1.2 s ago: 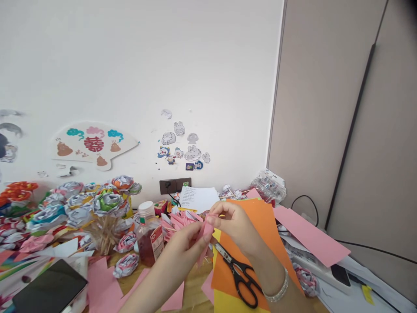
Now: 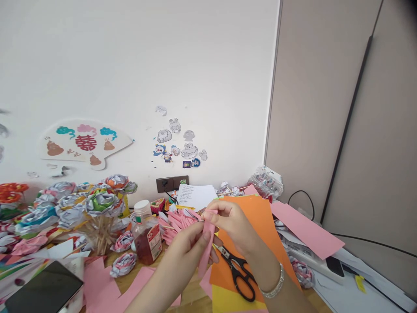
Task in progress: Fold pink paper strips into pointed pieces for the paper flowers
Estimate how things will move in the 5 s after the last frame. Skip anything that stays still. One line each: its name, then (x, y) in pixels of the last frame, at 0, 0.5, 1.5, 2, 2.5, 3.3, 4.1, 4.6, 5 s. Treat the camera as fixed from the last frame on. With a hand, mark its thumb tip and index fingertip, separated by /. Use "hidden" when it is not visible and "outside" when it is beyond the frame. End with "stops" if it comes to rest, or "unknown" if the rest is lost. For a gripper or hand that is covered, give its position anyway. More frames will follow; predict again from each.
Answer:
pink paper strip: (207, 243) (207, 248) (207, 215) (181, 212) (174, 224) (170, 230) (179, 228) (184, 227) (191, 233)
left hand: (221, 229)/(218, 247) (223, 232)/(222, 240) (208, 223)/(206, 219) (171, 204)/(181, 206) (174, 205)/(176, 209) (165, 203)/(175, 204) (174, 206)/(179, 205) (179, 209)/(188, 204) (190, 211)/(196, 205)
right hand: (205, 213)/(209, 222) (205, 214)/(210, 221) (224, 195)/(227, 207) (192, 224)/(200, 230) (180, 239)/(188, 248) (174, 246)/(184, 254) (176, 239)/(186, 252) (178, 230)/(182, 244) (182, 224)/(193, 237)

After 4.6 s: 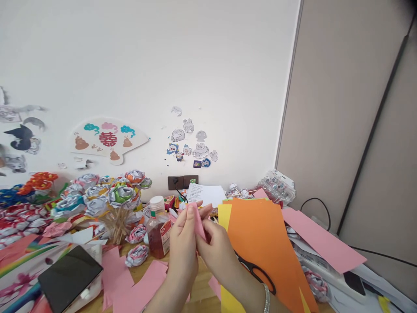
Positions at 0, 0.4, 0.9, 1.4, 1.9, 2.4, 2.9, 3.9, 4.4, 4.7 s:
pink paper strip: (199, 224) (206, 230) (204, 230) (195, 227) (191, 226) (200, 217) (192, 219) (196, 218) (199, 211) (199, 212)
left hand: (195, 206)/(202, 202) (205, 210)/(210, 204) (203, 207)/(206, 202) (194, 204)/(196, 201) (184, 201)/(191, 200) (198, 202)/(202, 200) (189, 201)/(194, 203) (202, 205)/(202, 203) (210, 208)/(208, 202) (211, 208)/(214, 205)
right hand: (193, 227)/(196, 241) (197, 221)/(207, 235) (193, 232)/(198, 243) (190, 245)/(193, 249) (189, 247)/(192, 250) (199, 236)/(202, 240) (197, 230)/(204, 246) (204, 218)/(207, 244) (207, 214)/(211, 237) (207, 213)/(208, 235)

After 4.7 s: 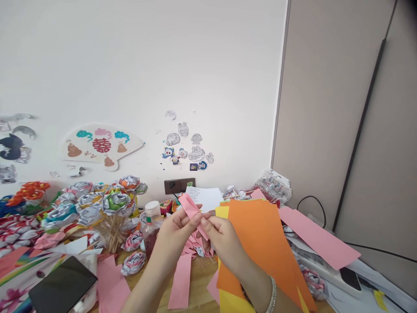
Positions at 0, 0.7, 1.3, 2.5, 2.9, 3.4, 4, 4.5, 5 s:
pink paper strip: (194, 216) (191, 221) (183, 228) (208, 227) (209, 225) (209, 230) (206, 233) (206, 233) (207, 246)
left hand: (205, 212)/(209, 208) (191, 207)/(199, 201) (189, 208)/(194, 217) (200, 223)/(200, 233) (214, 229)/(215, 234) (217, 232)/(217, 234) (211, 224)/(209, 240) (209, 221)/(209, 237) (210, 225)/(206, 244)
right hand: (202, 217)/(204, 239) (198, 223)/(199, 249) (195, 227)/(200, 247) (223, 205)/(224, 214) (212, 211)/(210, 219) (215, 209)/(206, 213) (211, 218)/(202, 211) (215, 212)/(202, 221) (209, 220)/(207, 220)

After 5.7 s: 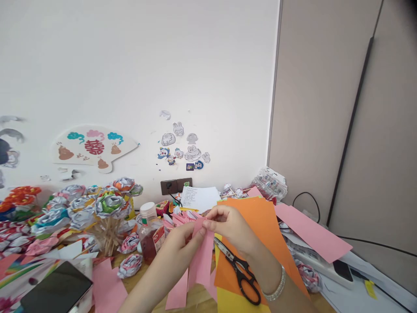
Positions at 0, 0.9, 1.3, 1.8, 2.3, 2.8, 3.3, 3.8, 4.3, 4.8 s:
pink paper strip: (202, 252) (202, 248) (208, 250) (209, 257) (208, 262) (208, 263) (204, 258) (207, 253) (207, 252) (202, 251)
left hand: (208, 225)/(197, 245) (194, 210)/(206, 228) (204, 218)/(211, 226) (206, 229)/(202, 244) (206, 228)/(190, 246) (205, 229)/(198, 243) (201, 226)/(196, 244) (205, 225)/(198, 242) (204, 224)/(197, 243) (201, 219)/(200, 232)
right hand: (202, 222)/(207, 224) (207, 222)/(195, 215) (204, 219)/(194, 218) (205, 223)/(195, 224) (205, 225)/(194, 226) (203, 225)/(199, 227) (203, 221)/(200, 224) (205, 219)/(203, 222) (205, 220)/(203, 225) (206, 220)/(207, 230)

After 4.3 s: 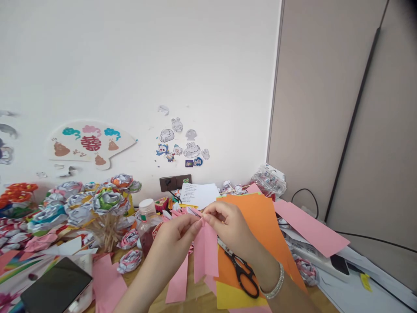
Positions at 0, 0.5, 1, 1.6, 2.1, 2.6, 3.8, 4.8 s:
pink paper strip: (206, 248) (201, 247) (206, 252) (205, 233) (201, 233) (203, 219) (200, 230) (203, 240)
left hand: (203, 221)/(196, 239) (200, 215)/(199, 228) (201, 221)/(200, 230) (195, 220)/(178, 239) (190, 216)/(174, 238) (189, 219)/(187, 231) (201, 217)/(199, 229) (206, 221)/(205, 233)
right hand: (204, 216)/(202, 221) (205, 216)/(206, 227) (204, 219)/(210, 231) (206, 220)/(212, 233) (206, 220)/(210, 233) (212, 213)/(212, 217) (214, 204)/(203, 212) (203, 216)/(206, 217)

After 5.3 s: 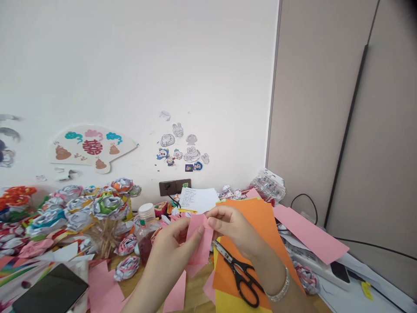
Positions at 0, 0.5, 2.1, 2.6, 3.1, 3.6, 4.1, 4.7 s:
pink paper strip: (201, 239) (201, 246) (203, 240) (201, 241) (202, 240) (199, 239) (194, 252) (210, 252)
left hand: (206, 226)/(202, 240) (206, 228)/(192, 247) unknown
right hand: (209, 220)/(206, 224) (206, 218)/(209, 223) (208, 215)/(202, 220) (206, 216)/(206, 222) (207, 216)/(211, 225) (208, 219)/(219, 232) (205, 229)/(220, 240) (203, 229)/(204, 239)

